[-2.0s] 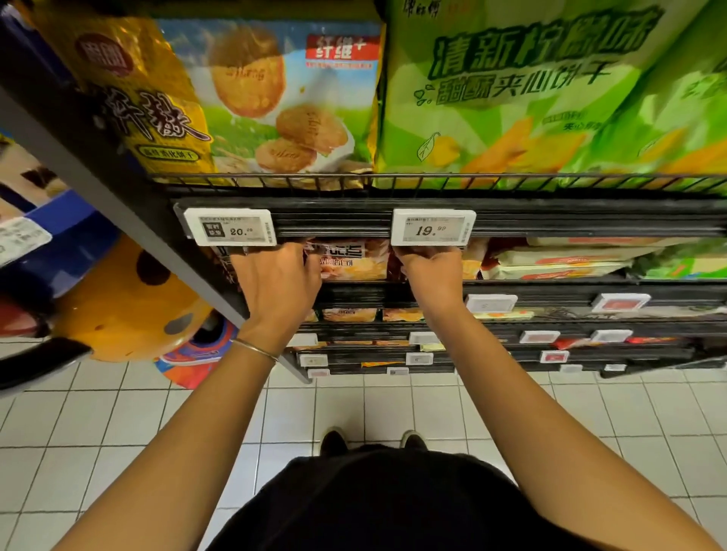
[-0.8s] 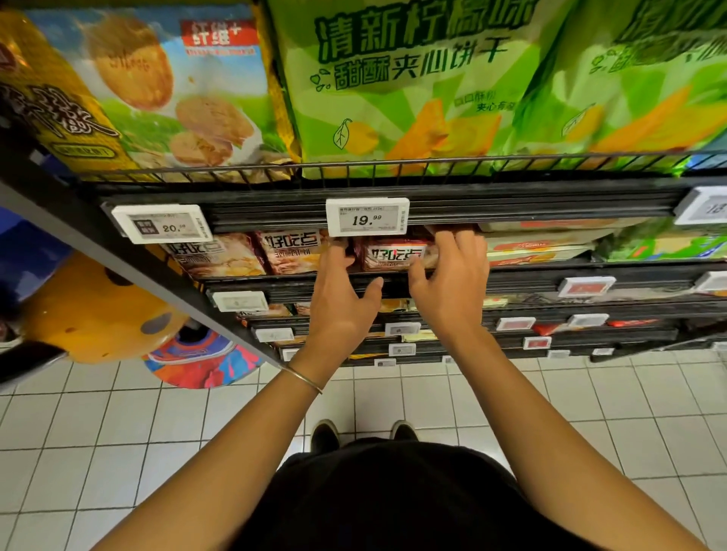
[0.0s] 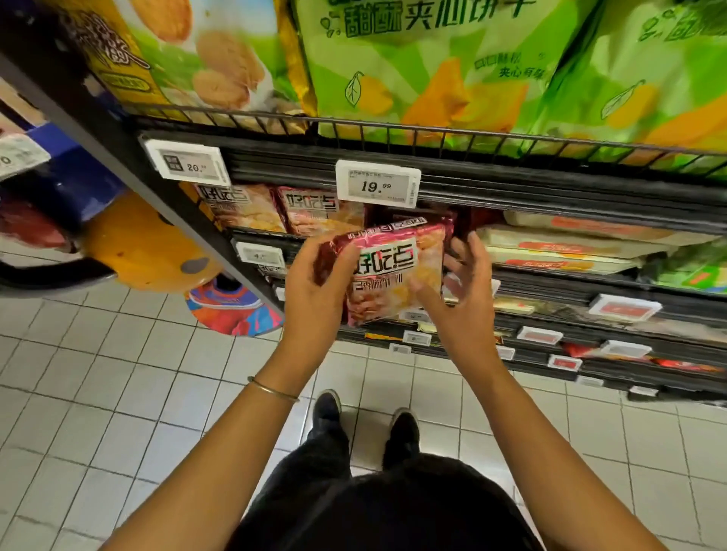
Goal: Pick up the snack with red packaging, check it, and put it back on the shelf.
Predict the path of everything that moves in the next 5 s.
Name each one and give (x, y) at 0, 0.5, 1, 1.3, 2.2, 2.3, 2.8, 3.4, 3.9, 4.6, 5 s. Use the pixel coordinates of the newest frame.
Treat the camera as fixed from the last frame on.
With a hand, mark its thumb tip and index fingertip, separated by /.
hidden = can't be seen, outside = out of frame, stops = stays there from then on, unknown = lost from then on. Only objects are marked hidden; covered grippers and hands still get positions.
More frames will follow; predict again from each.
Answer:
red biscuit packet: (392, 270) (336, 296) (249, 352) (216, 373) (234, 381) (243, 378) (252, 372) (226, 386) (217, 391) (228, 386) (205, 383)
left hand: (353, 249)/(352, 244) (252, 261)/(308, 273) (169, 333)/(173, 357) (128, 352)/(145, 372) (116, 348)/(170, 337) (123, 348)/(183, 337) (152, 349)/(193, 344) (129, 365)/(166, 348) (126, 406)/(166, 360) (141, 487)/(140, 400) (137, 490)/(126, 412)
right hand: (412, 276)/(468, 234) (399, 279)/(384, 283) (314, 338)/(303, 353) (280, 361)/(265, 379) (253, 362)/(253, 346) (261, 364)/(253, 357) (278, 376)/(252, 375) (258, 376)/(249, 382) (267, 377)/(253, 367) (260, 363)/(249, 367) (236, 370)/(240, 343)

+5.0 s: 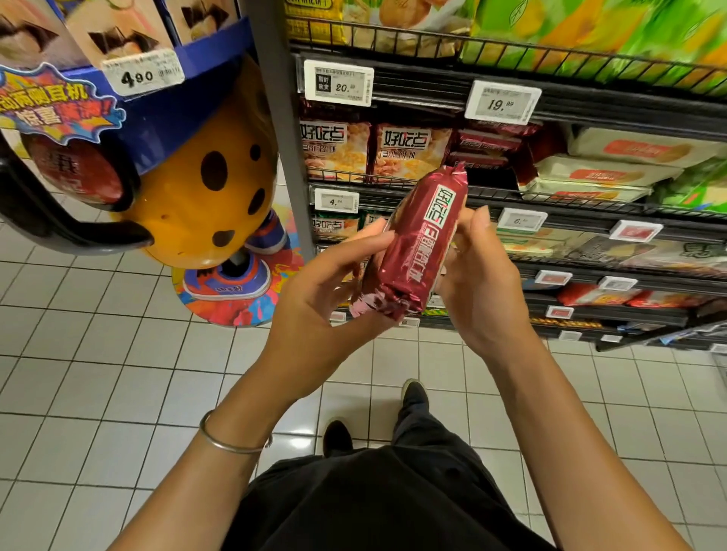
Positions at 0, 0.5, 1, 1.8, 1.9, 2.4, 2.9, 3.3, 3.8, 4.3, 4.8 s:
red biscuit packet: (413, 242) (439, 271) (358, 277) (372, 289) (373, 299) (376, 302) (396, 297) (394, 300) (402, 306) (387, 305) (391, 293)
left hand: (400, 311)/(392, 242) (390, 253)/(357, 226) (337, 262)/(305, 232) (318, 262)/(325, 252) (319, 261)/(330, 267) (326, 270)/(335, 261) (347, 315)/(342, 259) (357, 294)/(355, 256) (378, 282)/(376, 262) (353, 269)/(360, 265) (355, 291)/(358, 256)
right hand: (463, 214)/(421, 220) (465, 243)/(434, 250) (402, 276)/(383, 278) (416, 275)/(394, 274) (413, 275)/(389, 283) (413, 290)/(399, 292) (426, 336)/(416, 277) (430, 288)/(417, 281) (432, 296)/(401, 300) (420, 291)/(384, 306) (420, 285)/(411, 282)

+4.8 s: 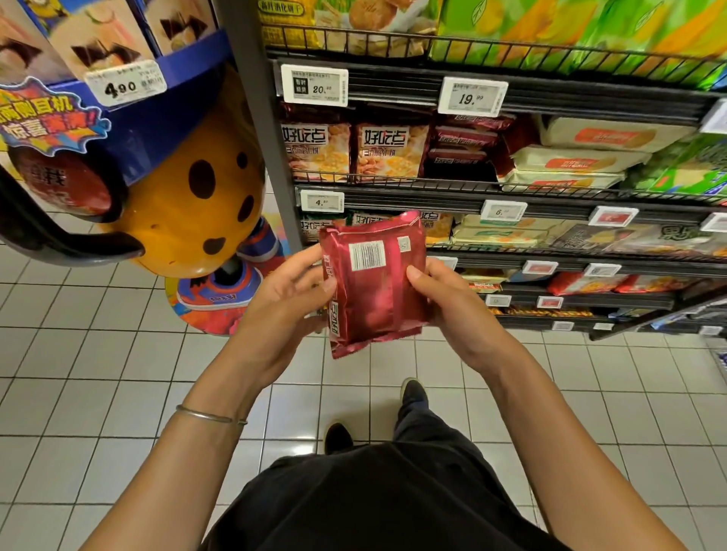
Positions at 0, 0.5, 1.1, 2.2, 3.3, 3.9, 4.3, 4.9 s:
red biscuit packet: (375, 282) (375, 258) (360, 301) (345, 286) (368, 284) (382, 289) (365, 294) (361, 298)
left hand: (339, 281)/(341, 248) (345, 305)/(344, 258) (349, 304)/(330, 271) (318, 318)/(305, 287) (345, 274)/(332, 244) (364, 314)/(354, 263) (320, 287)/(337, 282) (299, 285)/(332, 294)
right hand: (402, 273)/(395, 272) (396, 290)/(413, 251) (389, 295)/(385, 277) (388, 310)/(394, 278) (397, 311)/(388, 296) (394, 321)/(387, 287) (405, 292)/(385, 286) (420, 275)/(387, 279)

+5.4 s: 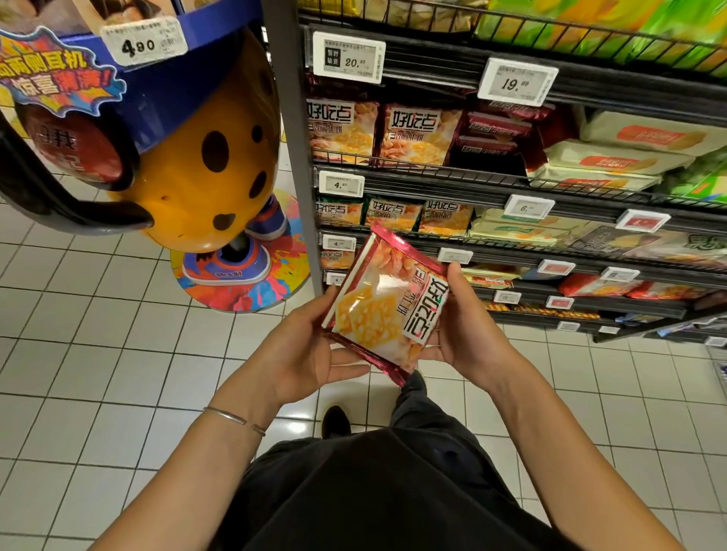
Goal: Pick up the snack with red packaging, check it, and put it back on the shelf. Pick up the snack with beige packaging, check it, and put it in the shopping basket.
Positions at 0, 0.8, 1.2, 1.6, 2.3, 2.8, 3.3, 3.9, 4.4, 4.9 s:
red biscuit packet: (387, 302) (372, 325) (365, 303) (366, 287) (445, 282) (494, 209) (505, 185) (517, 143) (499, 147) (501, 144)
left hand: (337, 286)/(368, 303) (328, 285)/(362, 303) (332, 289)/(362, 298) (344, 290)/(376, 304) (436, 266)/(430, 234) (464, 194)/(470, 202) (485, 203)/(479, 196) (494, 148)/(488, 122) (456, 117)/(459, 132) (460, 113)/(467, 124)
right hand: (451, 262)/(402, 282) (421, 284)/(390, 296) (426, 271)/(398, 292) (431, 262)/(401, 288) (474, 286)/(454, 267) (538, 223)/(530, 195) (538, 195)/(535, 185) (550, 137)/(559, 129) (576, 127)/(542, 144) (577, 127)/(539, 141)

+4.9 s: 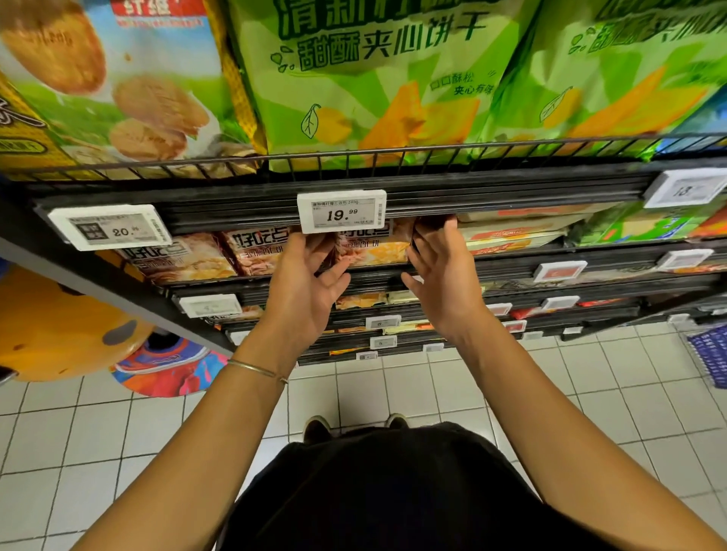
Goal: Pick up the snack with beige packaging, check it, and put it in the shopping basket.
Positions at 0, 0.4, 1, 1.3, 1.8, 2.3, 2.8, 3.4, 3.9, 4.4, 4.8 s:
beige and orange biscuit pack: (528, 212) (528, 212) (534, 212) (545, 242) (540, 315) (526, 344) (502, 406) (510, 414) (532, 417) (515, 406) (494, 425)
left hand: (308, 229)/(328, 229) (375, 263)/(380, 254) (468, 228)/(447, 216) (476, 238)/(478, 240) (489, 300)/(500, 299) (425, 327)/(452, 320) (376, 377)/(403, 366) (389, 383)/(432, 385) (405, 387)/(443, 398) (414, 384)/(427, 369) (406, 420)/(420, 404)
right hand: (447, 220)/(418, 226) (549, 259)/(512, 259) (682, 199)/(632, 190) (672, 225)/(619, 226) (620, 274)/(592, 269) (641, 291)/(595, 293) (637, 368)/(606, 376) (652, 373)/(611, 384) (672, 376)/(641, 386) (624, 392)/(628, 381) (599, 408)/(600, 373)

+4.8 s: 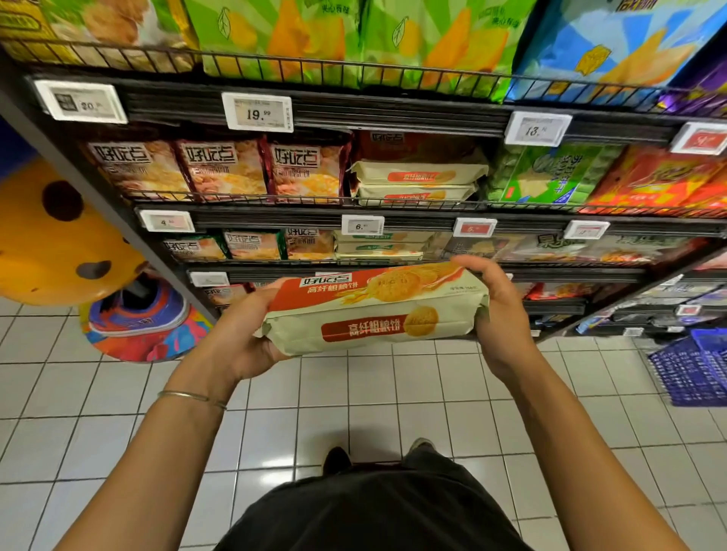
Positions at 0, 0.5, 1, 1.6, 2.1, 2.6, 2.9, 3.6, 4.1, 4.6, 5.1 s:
beige and orange biscuit pack: (375, 307) (363, 303) (357, 292) (371, 293) (373, 295) (378, 287) (366, 306) (360, 297) (359, 296) (342, 282) (333, 281)
left hand: (299, 291)/(316, 285) (278, 278)/(310, 281) (265, 271)/(303, 275) (269, 254)/(318, 265) (275, 252)/(319, 268) (311, 275)/(332, 261) (336, 320)/(325, 232) (328, 309)/(311, 239) (273, 270)/(292, 249) (245, 274)/(269, 255) (230, 280)/(261, 249)
right hand: (454, 289)/(453, 257) (450, 296)/(428, 280) (464, 260)/(419, 279) (464, 257)/(424, 260) (473, 250)/(421, 267) (456, 273)/(416, 297) (427, 298)/(393, 325) (432, 288)/(385, 312) (447, 283)/(400, 296) (434, 297)/(404, 281) (433, 295)/(414, 266)

